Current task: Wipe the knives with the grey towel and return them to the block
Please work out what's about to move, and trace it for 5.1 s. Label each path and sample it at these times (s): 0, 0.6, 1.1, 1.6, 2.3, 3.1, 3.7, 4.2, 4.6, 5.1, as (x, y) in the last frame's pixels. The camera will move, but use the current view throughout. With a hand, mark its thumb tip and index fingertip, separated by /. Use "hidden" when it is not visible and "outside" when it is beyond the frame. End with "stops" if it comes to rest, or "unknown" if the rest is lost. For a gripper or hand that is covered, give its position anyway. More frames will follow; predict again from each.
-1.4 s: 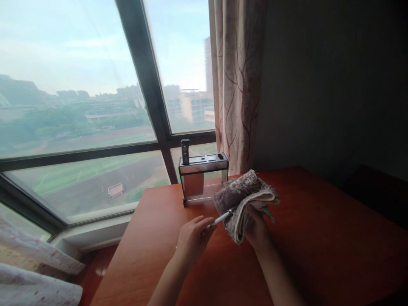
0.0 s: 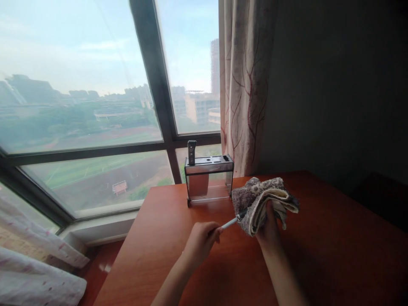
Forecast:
grey patterned towel: (263, 203) (261, 203) (263, 203) (263, 207) (247, 206) (239, 212) (224, 220) (222, 230) (220, 237) (217, 240)
black-handled honing steel: (231, 223) (230, 224) (227, 217) (230, 229) (224, 216) (227, 218) (236, 196) (227, 196) (216, 194) (203, 196)
left hand: (223, 229)/(222, 240) (223, 229)/(222, 242) (215, 224)/(216, 224) (222, 229)/(225, 245) (217, 222)/(218, 225) (221, 222)/(221, 236) (223, 232)/(229, 223) (200, 202)/(203, 195) (224, 195)/(220, 188) (196, 172)/(195, 167)
right hand: (268, 201)/(261, 195) (266, 201)/(261, 195) (261, 200)/(263, 195) (269, 204)/(253, 198) (243, 203)/(248, 198) (238, 212)/(238, 208) (225, 221)/(222, 215) (225, 221)/(219, 218) (221, 225)/(215, 218) (217, 233)/(213, 225)

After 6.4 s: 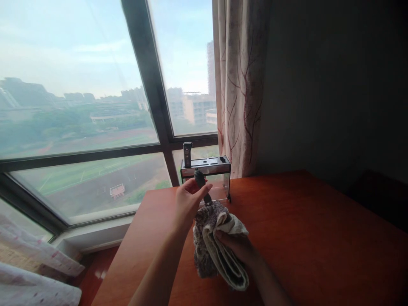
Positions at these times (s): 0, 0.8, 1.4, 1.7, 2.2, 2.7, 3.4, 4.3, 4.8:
grey patterned towel: (219, 243) (221, 241) (218, 248) (224, 243) (214, 248) (243, 220) (259, 220) (255, 218) (255, 218)
black-handled honing steel: (208, 200) (211, 197) (205, 187) (222, 192) (189, 198) (167, 194) (195, 164) (199, 128) (198, 126)
left hand: (213, 185)/(207, 184) (211, 186)/(206, 183) (217, 187)/(209, 186) (226, 194)/(225, 191) (176, 173)/(171, 169) (159, 170)/(154, 164) (197, 141)/(191, 136) (199, 105)/(192, 91) (198, 103)/(191, 89)
right hand: (217, 232)/(214, 223) (219, 230)/(218, 221) (218, 234)/(214, 225) (226, 226)/(222, 215) (213, 238)/(210, 228) (252, 205)/(237, 209) (270, 200)/(264, 202) (268, 210)/(274, 198) (268, 211)/(274, 197)

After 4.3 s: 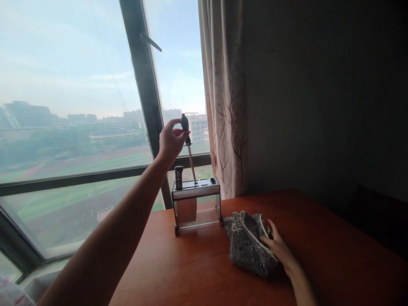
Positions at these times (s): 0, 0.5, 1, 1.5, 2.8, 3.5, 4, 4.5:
grey patterned towel: (250, 243) (250, 244) (251, 244) (250, 243) (231, 265) (228, 265) (231, 271) (226, 272)
black-handled honing steel: (190, 154) (190, 152) (197, 175) hidden (198, 188) stops
left hand: (191, 135)/(184, 124) (189, 133)/(184, 122) (198, 158)/(197, 146) (203, 168)/(202, 162) (215, 250)/(216, 242) (206, 246)/(204, 229) (227, 252)/(227, 240) (219, 245)/(217, 244)
right hand: (261, 234)/(268, 220) (262, 235)/(268, 219) (262, 235)/(268, 220) (261, 234)/(268, 219) (245, 236)/(241, 230) (240, 237)/(239, 235) (232, 240)/(230, 231) (226, 248)/(224, 238)

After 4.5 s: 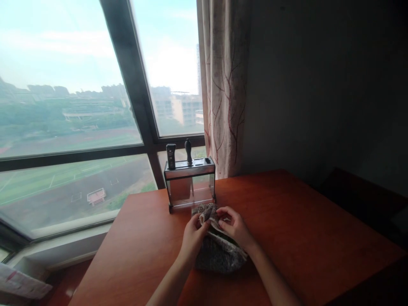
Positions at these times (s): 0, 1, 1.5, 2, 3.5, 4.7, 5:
grey patterned towel: (218, 242) (222, 211) (225, 206) (221, 201) (220, 191) (221, 186) (232, 199)
left hand: (211, 220)/(209, 220) (159, 180)/(163, 174) (155, 170)/(155, 167) (158, 176)/(158, 175) (151, 149)/(148, 140) (153, 152)/(150, 151) (168, 150)/(164, 152)
right hand: (219, 222)/(216, 214) (278, 158)/(274, 153) (293, 150)/(291, 144) (286, 153)/(284, 148) (295, 144)/(298, 133) (287, 146)/(287, 144) (289, 145)/(290, 144)

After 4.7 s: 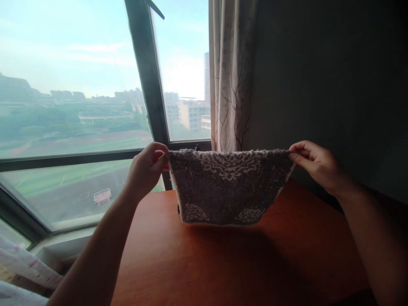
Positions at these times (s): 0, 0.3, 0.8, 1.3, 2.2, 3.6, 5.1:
grey patterned towel: (228, 187) (237, 198) (232, 230) (231, 224) (228, 224) (236, 240) (248, 230)
left hand: (171, 155)/(168, 154) (184, 154)/(180, 155) (243, 168)/(237, 169) (242, 170)/(236, 169) (228, 167)/(225, 165) (214, 179)/(211, 181) (213, 245)/(219, 230)
right hand: (287, 154)/(287, 152) (289, 153)/(289, 152) (236, 167)/(243, 168) (238, 167)/(239, 166) (246, 168)/(240, 153) (246, 179)/(247, 178) (253, 241)/(248, 219)

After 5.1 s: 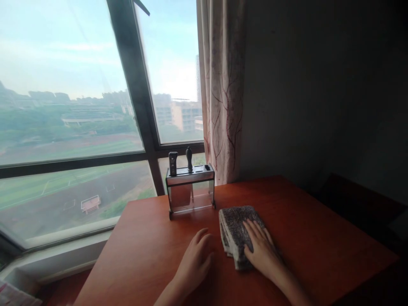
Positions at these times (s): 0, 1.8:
black-handled honing steel: (191, 173) (199, 170)
clear knife block with metal top: (191, 191) (201, 188)
left hand: (207, 253)/(214, 236) (192, 203)/(183, 183)

